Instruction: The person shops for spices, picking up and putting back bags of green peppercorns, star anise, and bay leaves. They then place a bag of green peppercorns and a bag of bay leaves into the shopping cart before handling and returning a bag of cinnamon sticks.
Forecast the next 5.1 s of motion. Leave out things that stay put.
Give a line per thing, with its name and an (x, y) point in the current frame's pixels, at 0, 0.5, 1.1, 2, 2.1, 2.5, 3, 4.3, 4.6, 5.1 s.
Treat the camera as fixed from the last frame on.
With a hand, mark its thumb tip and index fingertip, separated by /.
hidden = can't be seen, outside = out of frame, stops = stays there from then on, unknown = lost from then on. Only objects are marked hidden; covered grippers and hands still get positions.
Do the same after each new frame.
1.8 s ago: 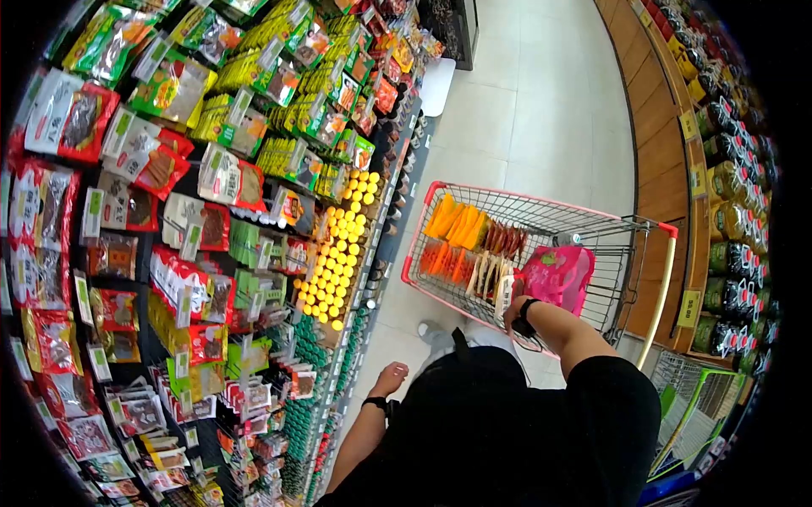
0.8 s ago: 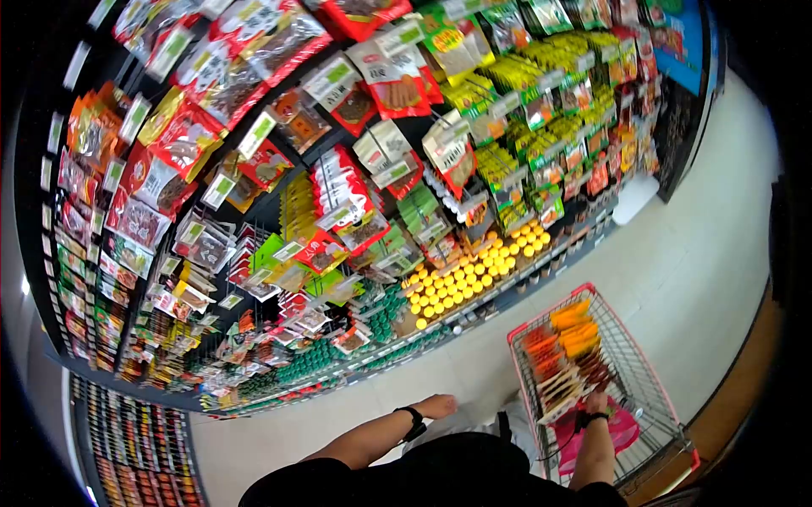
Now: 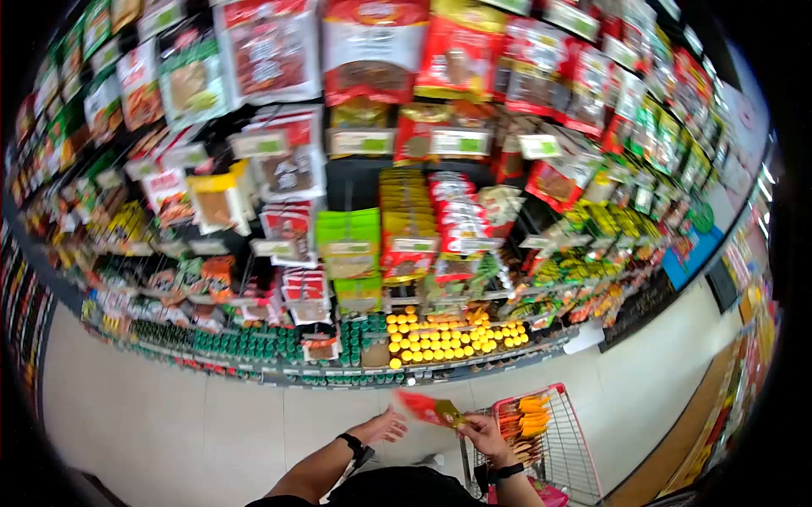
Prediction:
red and yellow bay leaf bag: (431, 409) (366, 412) (380, 342) (439, 196) (439, 193) (441, 179) (440, 164) (428, 145) stops
left hand: (393, 408)/(406, 422) (349, 424)/(360, 416) (367, 384)/(370, 371) (412, 332)/(410, 329) (412, 330)/(410, 327) (390, 320)/(390, 320) (343, 327)/(347, 327) (488, 445)/(486, 442) (534, 471)/(532, 467) (546, 464)/(542, 467)
right hand: (464, 426)/(458, 425) (365, 398)/(368, 374) (399, 362)/(399, 352) (464, 218)/(462, 214) (462, 216)/(461, 211) (460, 201)/(471, 192) (449, 190)/(456, 179) (546, 439)/(543, 436) (548, 478)/(548, 475) (528, 489)/(531, 490)

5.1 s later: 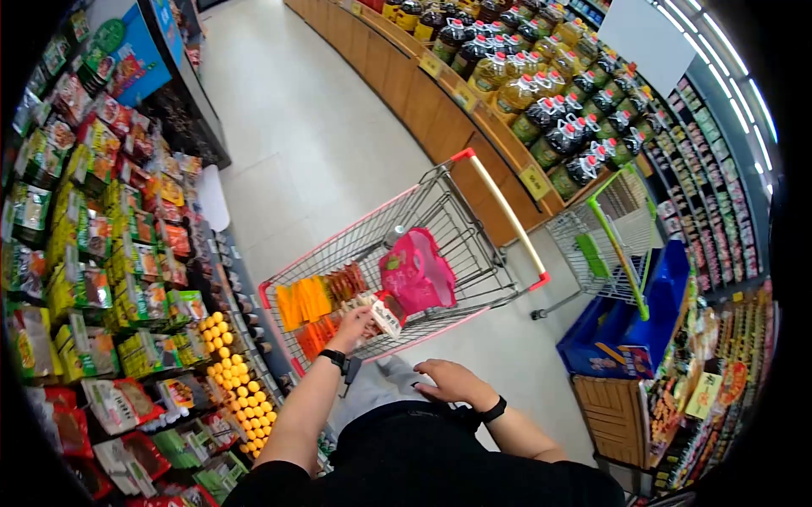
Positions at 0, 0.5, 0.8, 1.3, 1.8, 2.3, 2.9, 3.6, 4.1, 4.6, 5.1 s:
red and yellow bay leaf bag: hidden (348, 278) (350, 274) (407, 294) (372, 348) (354, 424) (328, 467) outside hidden hidden hidden
left hand: (371, 312)/(374, 308) (371, 287)/(359, 281) (368, 287)/(364, 284) (388, 305)/(400, 305) (372, 377)/(379, 359) (367, 437)/(362, 428) (371, 479)/(346, 472) outside outside stops
right hand: (419, 388)/(419, 372) (427, 415)/(433, 403) (424, 413)/(430, 403) (421, 363)/(426, 328) (384, 357)/(378, 344) (349, 414)/(340, 403) (354, 479)/(335, 470) outside unknown

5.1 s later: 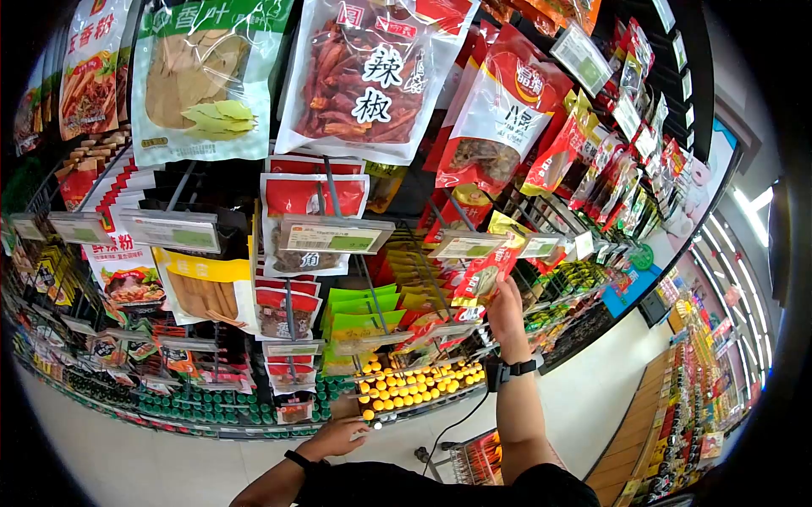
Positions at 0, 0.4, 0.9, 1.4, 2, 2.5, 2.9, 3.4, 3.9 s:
red and yellow bay leaf bag: (488, 262) (490, 260) (479, 240) (469, 227) (467, 234) stops
left hand: (367, 440)/(367, 431) (368, 438)/(368, 431) (367, 440)/(366, 433) (382, 456)/(381, 448) (452, 484)/(452, 478) (523, 491)/(525, 487) (534, 506)/(535, 504) (524, 496)/(521, 498) (524, 478)/(519, 480)
right hand: (502, 277)/(495, 271) (500, 288)/(515, 266) (472, 279)/(497, 248) (474, 279)/(492, 248) (616, 481)/(622, 482) (632, 497)/(640, 486) (628, 499)/(645, 480) (488, 506)/(494, 499) (490, 502)/(488, 501)

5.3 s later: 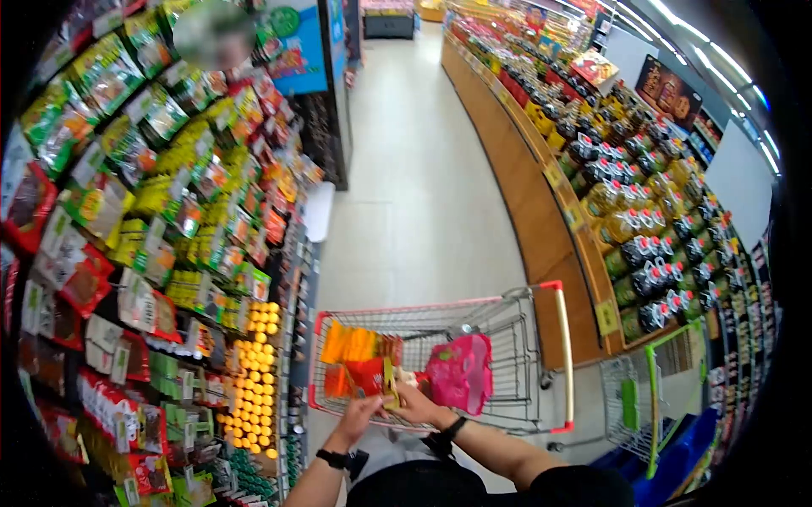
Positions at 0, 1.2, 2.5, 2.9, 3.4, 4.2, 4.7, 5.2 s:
red and yellow bay leaf bag: (372, 379) (423, 447) outside outside (121, 482) (75, 436) (69, 429) (67, 420)
left hand: (380, 399)/(393, 400) (426, 466)/(414, 456) outside outside outside outside outside outside
right hand: (387, 406)/(383, 396) (449, 432)/(449, 428) outside outside (138, 505)/(133, 497) (81, 457)/(80, 449) (81, 449)/(78, 444) (86, 447)/(82, 436)

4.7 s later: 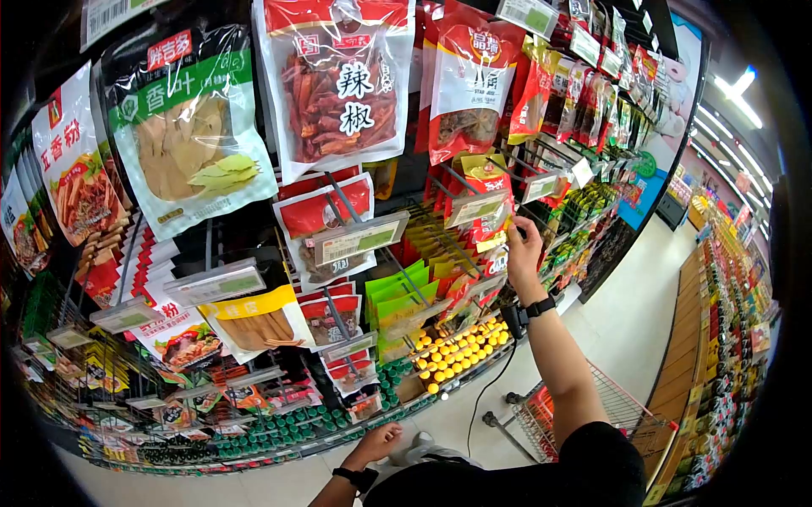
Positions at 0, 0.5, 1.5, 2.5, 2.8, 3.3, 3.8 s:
red and yellow bay leaf bag: (487, 203) (483, 198) (471, 179) (467, 190) stops
left hand: (402, 436)/(401, 429) (395, 442)/(393, 433) (393, 443)/(390, 435) (447, 442)/(448, 434) (470, 449)/(467, 443) (539, 457)/(534, 454) (525, 461)/(519, 459)
right hand: (510, 225)/(510, 221) (500, 229)/(500, 223) (467, 211)/(474, 187) (496, 418)/(497, 410) (541, 410)/(541, 404) (583, 404)/(582, 403) (571, 407)/(573, 409)

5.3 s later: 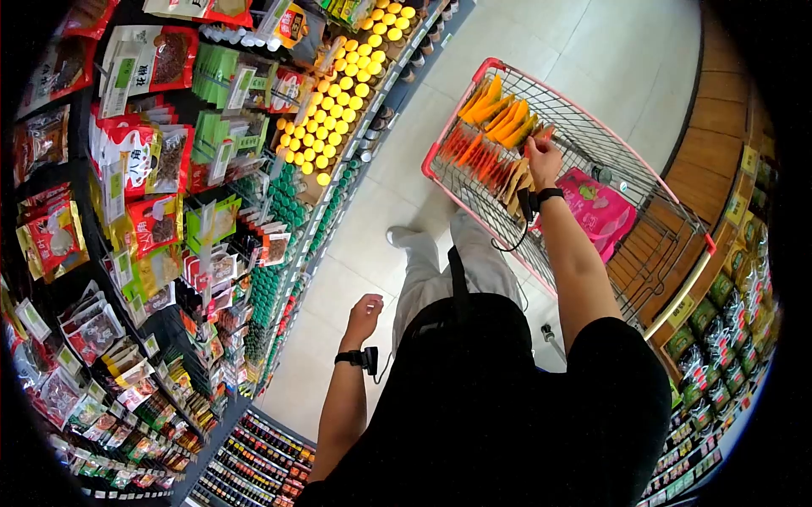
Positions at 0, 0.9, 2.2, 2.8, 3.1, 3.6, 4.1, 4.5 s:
red and yellow bay leaf bag: (539, 137) (309, 252) (224, 328) (116, 303) (72, 293) (57, 275) (46, 257) (41, 263)
left hand: (381, 302)/(382, 300) (303, 276)/(300, 256) (234, 344)/(234, 342) (246, 329)/(244, 321) (238, 314)/(236, 306) (224, 281)/(228, 270) (214, 272)/(216, 261) (219, 285)/(221, 273)
right hand: (531, 139)/(534, 141) (357, 249)/(350, 246) (234, 338)/(226, 317) (119, 313)/(112, 295) (69, 296)/(65, 283) (53, 271)/(50, 261) (57, 257)/(43, 251) (62, 269)/(42, 261)

